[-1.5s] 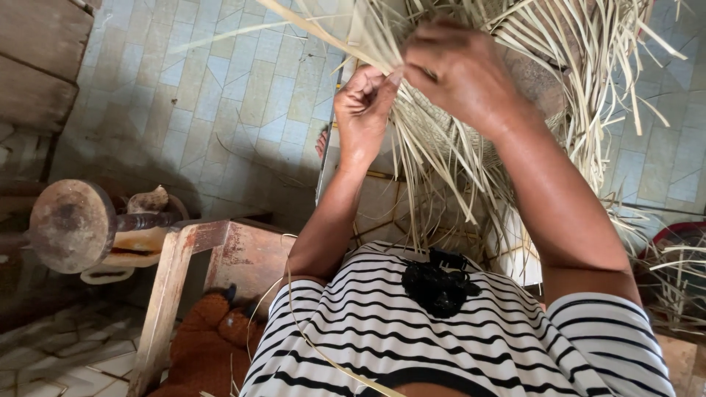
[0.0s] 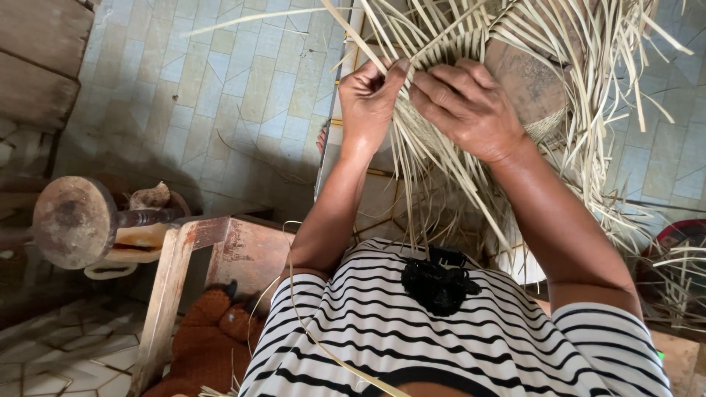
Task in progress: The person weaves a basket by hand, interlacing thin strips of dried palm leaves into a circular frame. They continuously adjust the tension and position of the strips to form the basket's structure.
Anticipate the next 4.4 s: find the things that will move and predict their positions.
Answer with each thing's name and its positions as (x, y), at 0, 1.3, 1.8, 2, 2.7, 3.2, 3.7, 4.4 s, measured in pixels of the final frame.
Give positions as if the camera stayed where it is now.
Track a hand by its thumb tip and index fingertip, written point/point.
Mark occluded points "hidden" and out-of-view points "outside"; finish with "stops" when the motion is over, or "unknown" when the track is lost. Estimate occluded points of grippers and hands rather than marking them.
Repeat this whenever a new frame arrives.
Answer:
woven palm-leaf basket on a wooden form: (502, 77) (494, 77) (500, 83) (500, 80) (500, 85) (510, 82) (507, 93) (476, 79)
left hand: (406, 63)/(411, 63) (404, 45)/(384, 85) (425, 57)/(412, 73) (421, 52)/(422, 59) (413, 47)/(420, 55) (429, 55)/(432, 54) (427, 42)/(425, 21) (414, 73)/(403, 55)
right hand: (414, 89)/(414, 84) (441, 76)/(432, 71) (438, 105)/(439, 103) (461, 149)/(453, 141) (478, 179)/(477, 180) (492, 183)/(488, 177) (488, 182)/(482, 192) (648, 262)/(679, 246)

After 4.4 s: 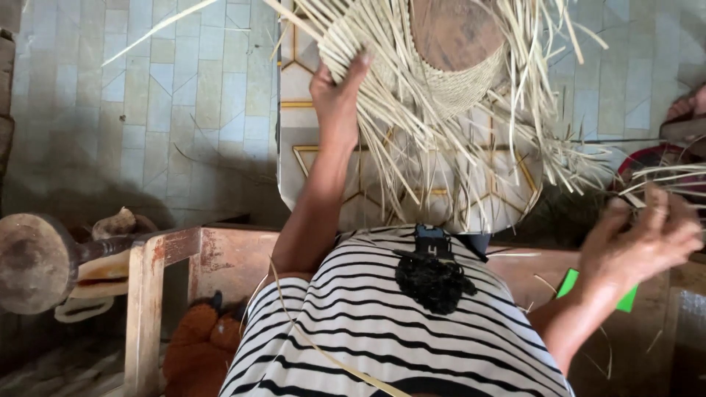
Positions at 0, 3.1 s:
woven palm-leaf basket on a wooden form: (430, 55) (494, 61)
left hand: (368, 59)/(354, 43) (393, 107)/(383, 86)
right hand: (624, 205)/(649, 184) (535, 30)/(551, 35)

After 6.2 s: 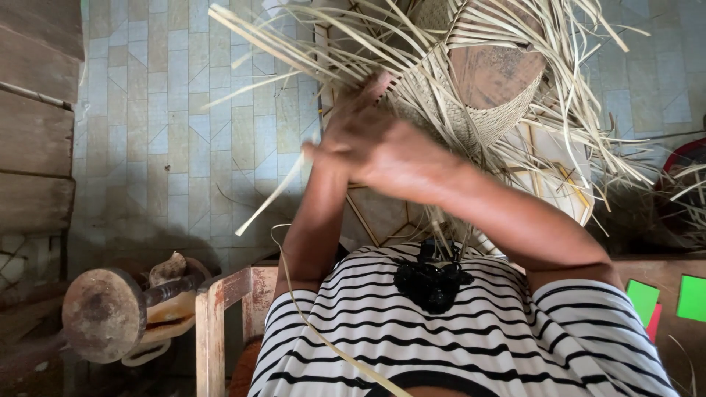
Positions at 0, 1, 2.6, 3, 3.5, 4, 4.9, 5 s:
woven palm-leaf basket on a wooden form: (474, 79) (453, 96) (451, 84) (451, 80) (451, 78) (434, 84) (474, 69) (469, 68)
left hand: (385, 110)/(375, 76) (399, 89)/(389, 74) (365, 104)/(369, 102) (363, 105)/(368, 112) (355, 104)/(363, 105) (354, 99)/(361, 105) (359, 104)/(365, 103) (357, 104)/(367, 99)
right hand: (339, 132)/(340, 147) (448, 59)/(433, 50) (443, 7)/(441, 20) (423, 17)/(421, 26) unknown

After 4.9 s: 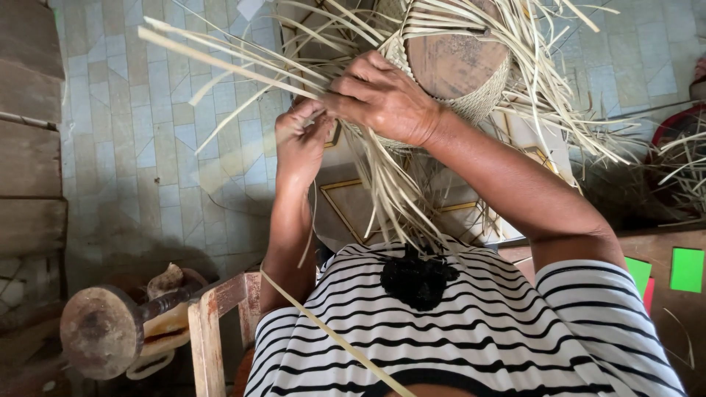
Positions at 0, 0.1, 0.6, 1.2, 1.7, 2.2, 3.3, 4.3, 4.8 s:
woven palm-leaf basket on a wooden form: (441, 72) (437, 71) (427, 69) (423, 72) (420, 74) (418, 66) stops
left hand: (331, 115)/(337, 113) (329, 115)/(338, 110) (329, 106)/(326, 101) (326, 116)/(327, 101) (331, 111)/(325, 100) (322, 104)/(319, 98) (319, 99)/(318, 94) (328, 95)/(320, 81) (325, 94)/(322, 83)
right hand: (332, 100)/(326, 95) (325, 110)/(319, 88) (314, 102)/(315, 97) (340, 123)/(333, 124) (294, 99)/(293, 93) (342, 114)/(320, 106) (347, 117)/(334, 112) (315, 72)/(307, 65) (362, 121)/(343, 116)

